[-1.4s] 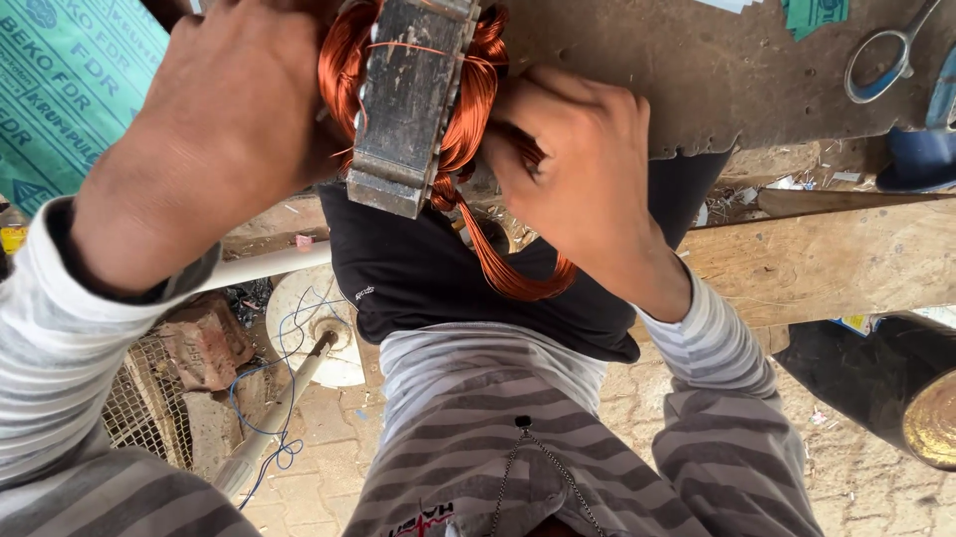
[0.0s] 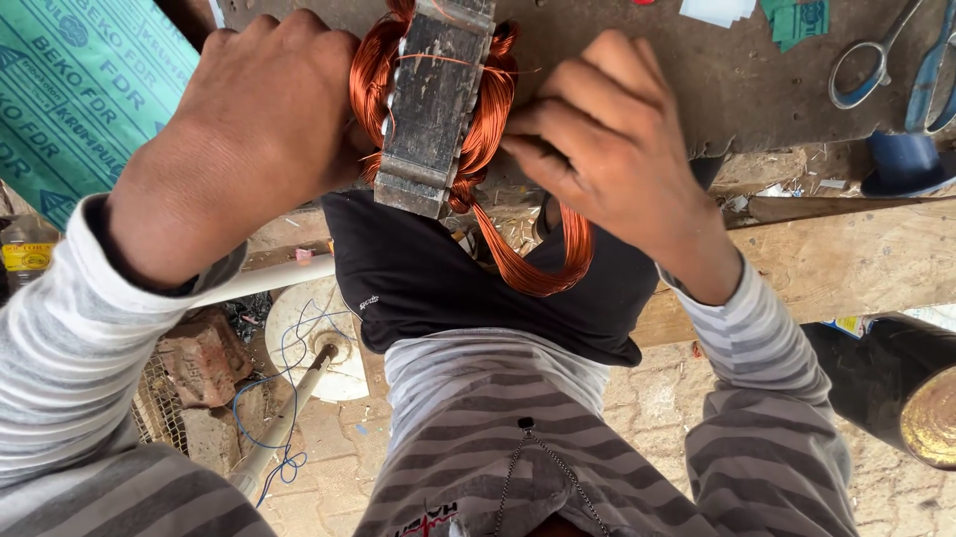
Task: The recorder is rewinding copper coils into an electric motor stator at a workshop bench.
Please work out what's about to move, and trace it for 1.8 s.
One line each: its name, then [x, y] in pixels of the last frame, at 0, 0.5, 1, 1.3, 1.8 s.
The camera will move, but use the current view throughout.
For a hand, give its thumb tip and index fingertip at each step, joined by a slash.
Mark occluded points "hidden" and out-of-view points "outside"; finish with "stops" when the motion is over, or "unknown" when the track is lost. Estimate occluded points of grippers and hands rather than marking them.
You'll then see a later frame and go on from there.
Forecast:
motor stator with copper coils: [433, 104] [435, 103] [431, 87] [402, 97] [420, 91]
left hand: [358, 164]/[326, 74] [353, 159]/[325, 83] [382, 134]/[406, 116] [398, 100]/[384, 49] [339, 117]/[350, 58]
right hand: [510, 144]/[526, 131] [508, 125]/[531, 116] [443, 164]/[431, 138] [428, 219]/[445, 188] outside

